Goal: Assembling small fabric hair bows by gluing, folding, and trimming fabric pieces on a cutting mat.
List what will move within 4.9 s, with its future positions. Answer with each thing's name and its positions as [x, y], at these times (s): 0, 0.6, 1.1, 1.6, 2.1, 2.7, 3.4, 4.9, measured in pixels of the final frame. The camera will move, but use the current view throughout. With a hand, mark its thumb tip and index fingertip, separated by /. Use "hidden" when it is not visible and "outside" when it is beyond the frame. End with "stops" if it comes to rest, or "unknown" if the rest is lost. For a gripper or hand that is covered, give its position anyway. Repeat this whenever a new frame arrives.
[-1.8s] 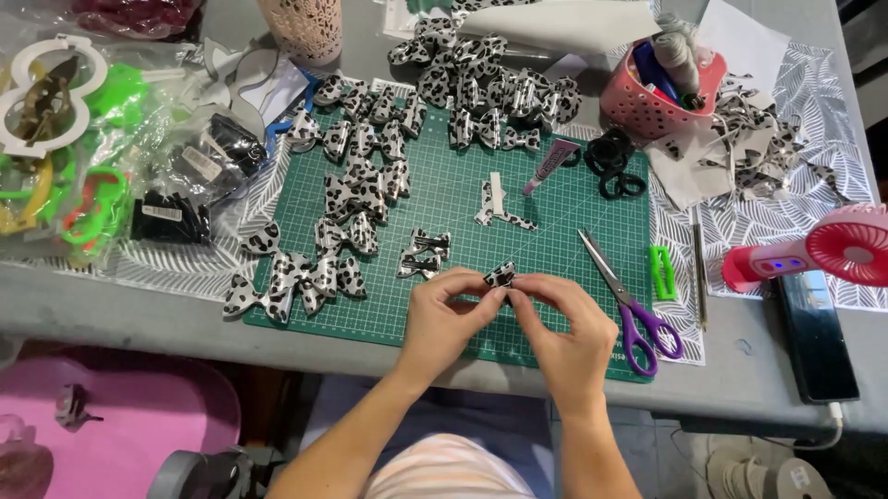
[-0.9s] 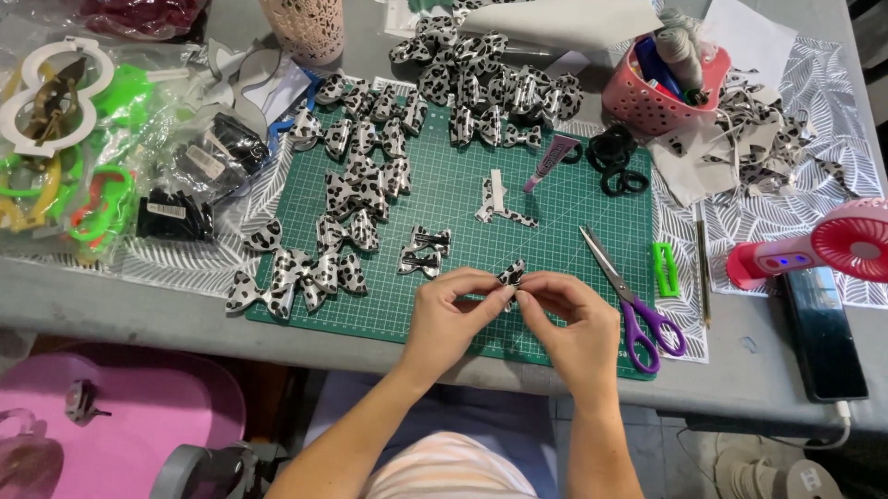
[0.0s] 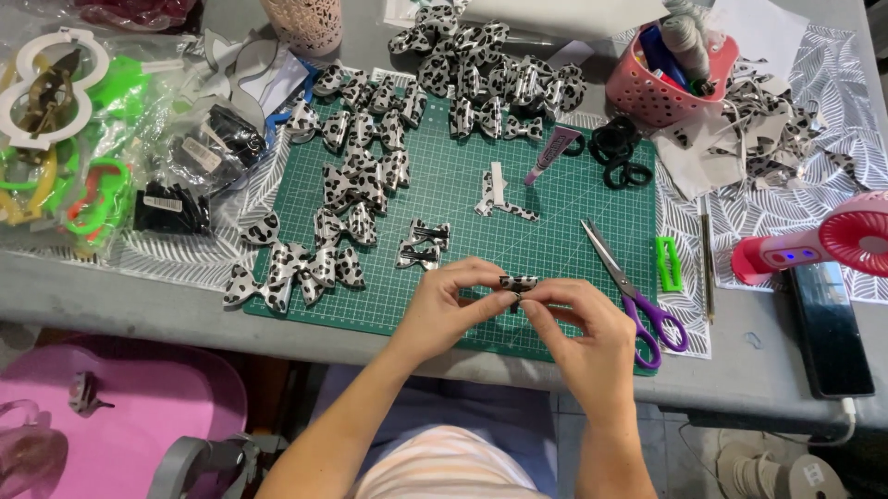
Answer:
small cow-print bow with clip: [518, 290] [526, 298] [523, 306] [511, 324] [492, 303] [481, 293] [490, 329] [501, 351]
pink glue tube: [554, 150] [554, 150] [554, 150] [554, 150] [554, 150] [560, 146] [608, 291] [587, 305]
left hand: [510, 298]/[516, 287] [522, 309]/[522, 289] [520, 320]/[525, 293] [514, 344]/[521, 315] [501, 322]/[503, 295] [499, 308]/[496, 283] [491, 323]/[497, 316] [503, 347]/[508, 340]
right hand: [527, 303]/[527, 299] [531, 308]/[541, 295] [526, 315]/[536, 304] [520, 328]/[540, 315] [576, 178]/[608, 139] [543, 170]/[548, 149] [648, 283]/[640, 266] [629, 278]/[614, 278]

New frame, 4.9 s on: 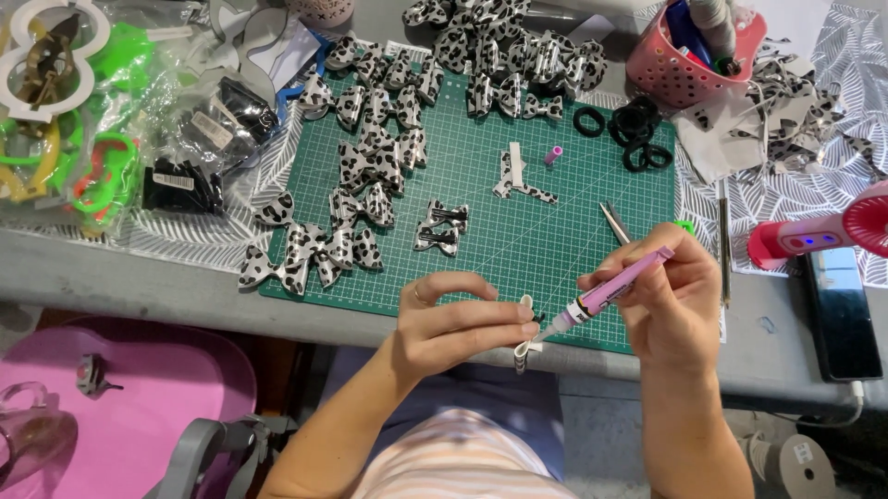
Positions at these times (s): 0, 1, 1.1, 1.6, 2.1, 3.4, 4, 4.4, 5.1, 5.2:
small cow-print bow with clip: [526, 335] [525, 340] [525, 340] [525, 340] [490, 318] [473, 299] [495, 307] [501, 306] [501, 298] [499, 298]
pink glue tube: [610, 290] [614, 290] [619, 290] [621, 295] [639, 140] [575, 129] stops
left hand: [528, 331]/[534, 325] [524, 327]/[535, 329] [525, 327]/[533, 330] [526, 326]/[534, 329] [492, 318]/[497, 301] [495, 309]/[487, 286] [513, 316]/[503, 293] [520, 316]/[511, 293] [517, 305]/[511, 286] [516, 304]/[511, 285]
right hand: [655, 262]/[636, 262] [650, 263]/[633, 262] [660, 263]/[643, 262] [658, 271]/[642, 269] [662, 124]/[666, 119] [579, 124]/[614, 96] [521, 312]/[507, 304] [520, 307]/[516, 313] [521, 295]/[522, 310] [519, 295]/[520, 308]

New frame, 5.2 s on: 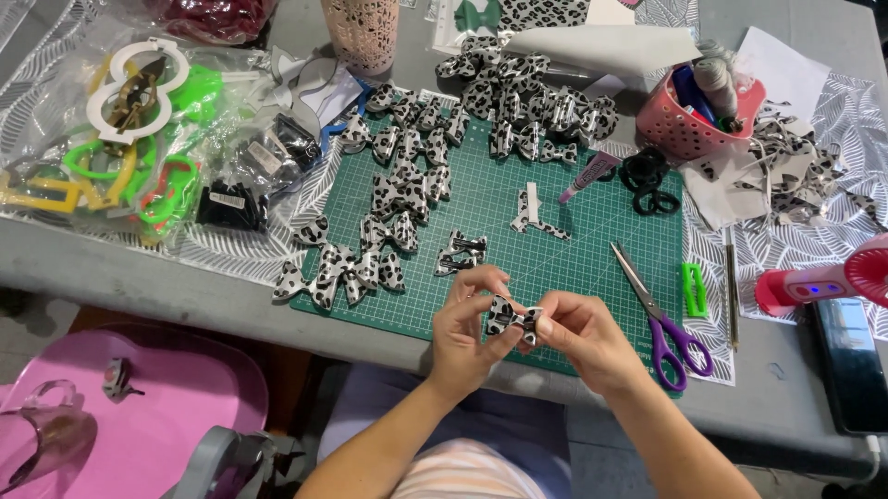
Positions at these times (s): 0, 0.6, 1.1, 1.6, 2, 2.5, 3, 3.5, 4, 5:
small cow-print bow with clip: [511, 320] [507, 316] [507, 315] [515, 308] [532, 308] [534, 295] [527, 302] [618, 231] [561, 160] [558, 160]
small cow-print bow with clip: [457, 261] [457, 261] [457, 261] [457, 261] [457, 261] [457, 261] [457, 261] [457, 261] [457, 261] [521, 308]
left hand: [527, 326]/[522, 308] [519, 320]/[519, 305] [508, 319]/[518, 310] [520, 317]/[524, 296] [546, 313]/[550, 304] [527, 299]/[531, 282] [542, 308]/[542, 293] [524, 311]/[510, 261] [431, 317]/[439, 304] [518, 312]/[517, 300]
right hand: [530, 319]/[531, 332] [525, 317]/[525, 333] [532, 325]/[529, 330] [536, 329]/[535, 325] [535, 323]/[549, 308] [575, 302]/[580, 287] [538, 316]/[550, 301] [625, 249]/[637, 229] [580, 188]/[578, 152] [552, 241]/[551, 226]

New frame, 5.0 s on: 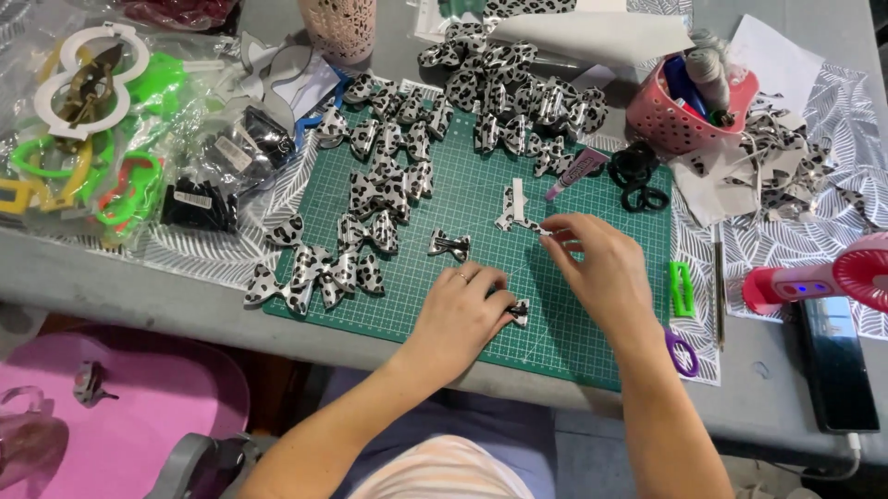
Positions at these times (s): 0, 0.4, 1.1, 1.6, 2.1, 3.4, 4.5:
pink glue tube: [579, 169] [579, 169] [579, 169] [579, 169] [583, 163] [615, 324] [619, 326]
small cow-print bow with clip: [511, 312] [438, 284] stops
small cow-print bow with clip: [448, 245] [449, 249] [535, 306] stops
white-backed cow-print fabric strip: [519, 200] [517, 196] [549, 210] [538, 300] [530, 331] [526, 336] [529, 339]
left hand: [509, 313]/[507, 301] [446, 282]/[445, 265] [538, 313]/[531, 296] [549, 287]/[554, 274] [527, 320]/[533, 321] [531, 327]/[536, 345] [531, 332]/[533, 343]
right hand: [544, 241]/[542, 226] [522, 224]/[520, 214] [573, 221]/[567, 216] [613, 217]/[647, 191] [561, 185]/[569, 160] [661, 336]/[656, 321] [660, 339]/[657, 325]

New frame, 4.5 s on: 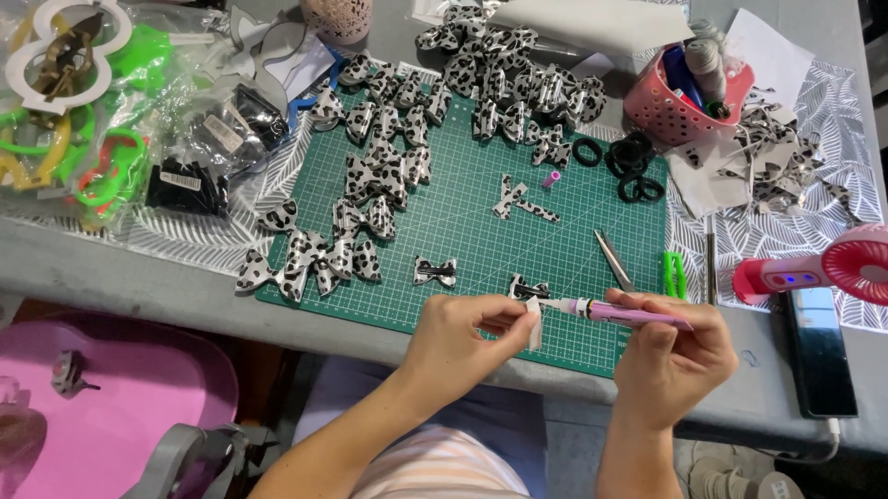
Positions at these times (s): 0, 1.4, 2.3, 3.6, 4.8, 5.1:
pink glue tube: [619, 313] [582, 155] stops
small cow-print bow with clip: [529, 290] [529, 290] [530, 292] [556, 307] stops
white-backed cow-print fabric strip: [534, 324] [523, 288] [622, 299] [592, 272] [568, 333] [561, 332]
left hand: [532, 319]/[534, 330] [520, 287]/[525, 277] [529, 306]/[522, 283] [548, 320]/[538, 300] [532, 320]/[532, 308] [536, 324]/[538, 312]
right hand: [661, 325]/[656, 312] [590, 152]/[615, 120] [614, 313]/[622, 312] [561, 323]/[604, 273] [579, 342]/[598, 353] [570, 340]/[592, 351]

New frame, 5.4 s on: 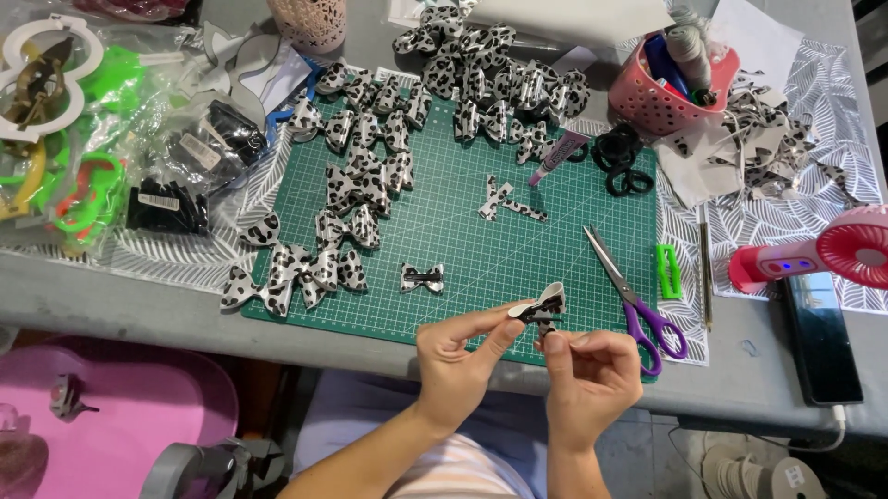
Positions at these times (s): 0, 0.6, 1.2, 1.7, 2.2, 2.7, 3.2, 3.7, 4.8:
small cow-print bow with clip: [538, 306] [541, 309] [542, 309] [537, 304] [542, 313] [538, 317] [521, 294] [527, 290] [525, 304]
white-backed cow-print fabric strip: [545, 328] [545, 328] [547, 326] [544, 322] [547, 325] [532, 320] [536, 308] [550, 296] [532, 299]
left hand: [518, 326]/[522, 312] [521, 327]/[524, 312] [525, 331]/[525, 312] [518, 320]/[522, 337] [518, 328]/[533, 323] [521, 313]/[526, 313] [520, 302]/[531, 293] [536, 319]/[529, 287] [519, 307]/[527, 280]
right hand: [556, 334]/[578, 347] [555, 332]/[578, 344] [555, 333]/[579, 344] [550, 330]/[560, 328] [546, 323]/[545, 319] [545, 323]/[550, 312] [526, 309]/[538, 304] [534, 296]/[539, 293] [532, 303]/[532, 303]

